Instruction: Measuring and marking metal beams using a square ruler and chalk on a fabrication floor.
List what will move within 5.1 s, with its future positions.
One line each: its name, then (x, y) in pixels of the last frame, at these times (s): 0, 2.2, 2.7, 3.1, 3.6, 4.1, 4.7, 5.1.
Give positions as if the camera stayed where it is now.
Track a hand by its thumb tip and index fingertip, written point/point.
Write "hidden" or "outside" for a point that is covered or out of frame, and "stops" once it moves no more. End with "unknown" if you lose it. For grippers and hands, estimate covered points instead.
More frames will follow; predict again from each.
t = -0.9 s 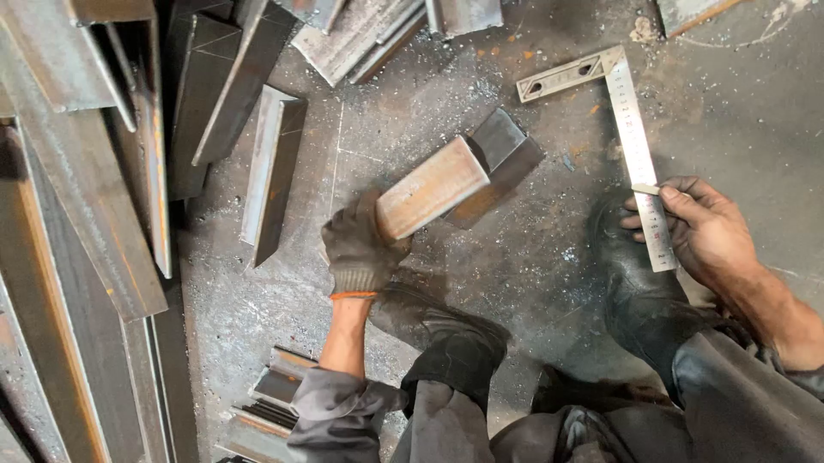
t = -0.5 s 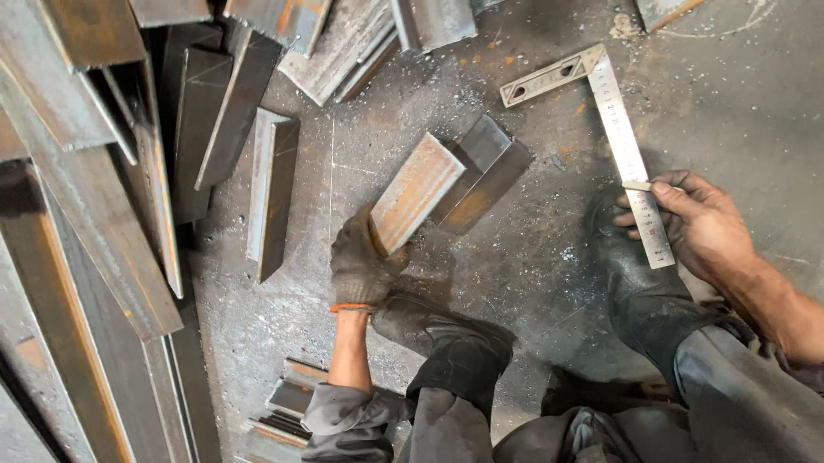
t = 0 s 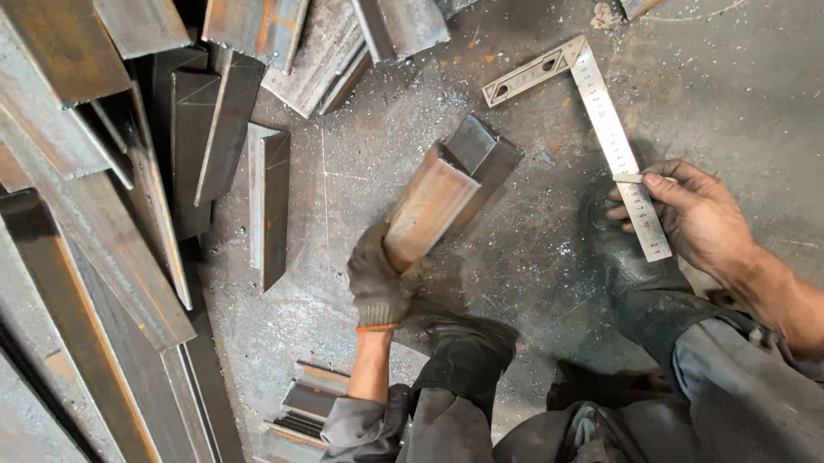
rusty steel angle piece: (422, 216) (429, 212) (414, 232) (437, 219) (436, 208) stops
steel square ruler: (609, 126) hidden (615, 140) (610, 136) (505, 249) (421, 203) (436, 223) (443, 219)
white chalk stick: (630, 179) hidden (632, 196) (630, 197) (551, 254) (521, 183) (527, 172) (541, 180)
left hand: (423, 245)/(380, 224) (445, 224)/(436, 196) (424, 256)/(394, 206) (440, 238)/(412, 198) (457, 271)/(437, 233) (387, 237)/(387, 236) (401, 248)/(401, 246) (410, 249)/(402, 252)

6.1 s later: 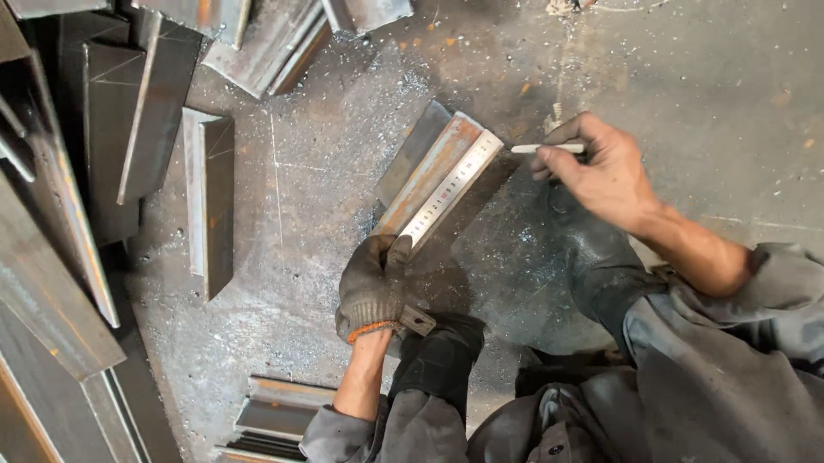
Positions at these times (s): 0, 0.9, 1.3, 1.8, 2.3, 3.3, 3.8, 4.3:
steel square ruler: (435, 208) (441, 205) (442, 205) (452, 229) (486, 177) (497, 191) stops
white chalk stick: (545, 149) (513, 161) (507, 160) (513, 160) (581, 198) (571, 212) (567, 181) (470, 146)
left hand: (407, 243)/(394, 244) (409, 240)/(397, 242) (410, 241)/(398, 244) (423, 240)/(421, 242) (444, 174)/(415, 147) (440, 164)/(421, 133) stops
right hand: (550, 147)/(550, 145) (517, 173)/(520, 162) (515, 172)/(519, 163) (538, 177)/(522, 176) (569, 210)/(568, 208) (559, 236)/(567, 225) (567, 207)/(567, 197) (483, 156)/(495, 154)

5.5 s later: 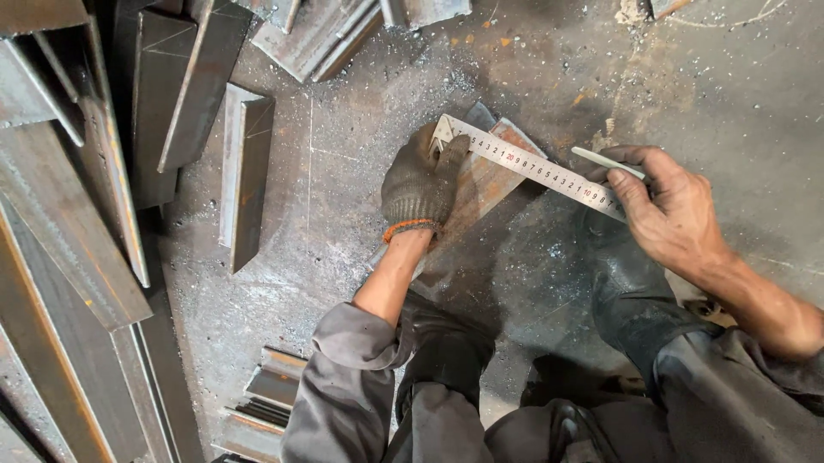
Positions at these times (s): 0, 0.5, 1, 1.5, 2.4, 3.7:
right hand: (612, 175)/(609, 159) (613, 170)/(611, 152) (618, 166)/(612, 147) (618, 168)/(614, 150) (607, 159)/(604, 142) (561, 154)/(561, 156)

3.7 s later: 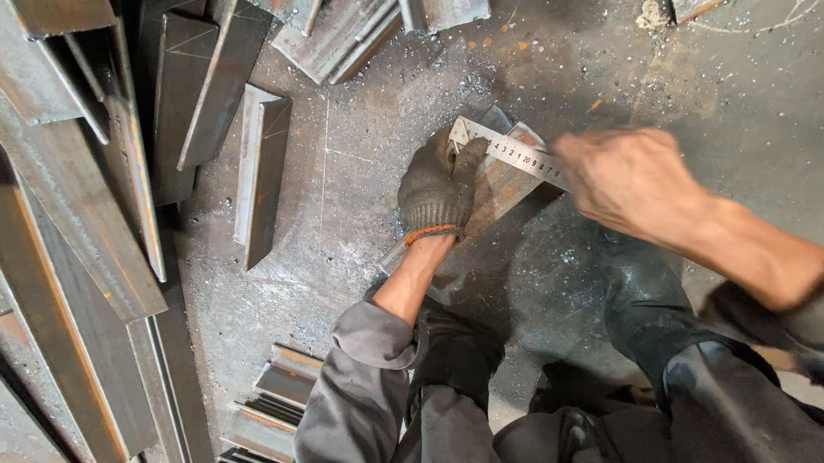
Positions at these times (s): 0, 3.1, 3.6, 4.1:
rusty steel angle piece: (474, 202) (297, 438) outside hidden
steel square ruler: (538, 163) hidden hidden (689, 22)
left hand: (485, 142)/(460, 132) (305, 429)/(293, 441) (192, 394)/(170, 396) (252, 209)/(237, 198)

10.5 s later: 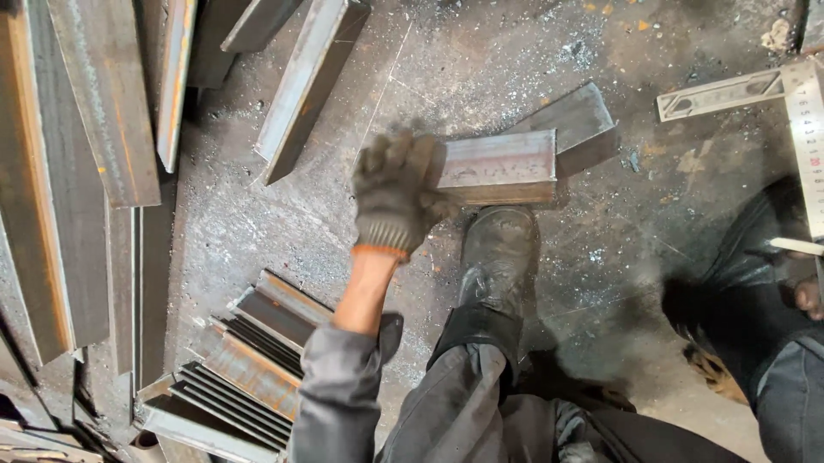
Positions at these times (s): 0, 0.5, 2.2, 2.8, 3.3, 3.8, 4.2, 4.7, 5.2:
steel square ruler: hidden outside (665, 224) (556, 169) (550, 169) (552, 171) stops
white chalk stick: hidden outside (677, 267) (704, 168) (680, 181) (682, 176) (705, 159) (681, 158) (679, 160)
blue-gray steel angle piece: (463, 170) (487, 177) (530, 177) (579, 142) stops
left hand: (450, 197)/(429, 138) (499, 208)/(479, 143) (557, 250)/(588, 217) (489, 180)/(485, 174) (496, 177)/(488, 172) stops

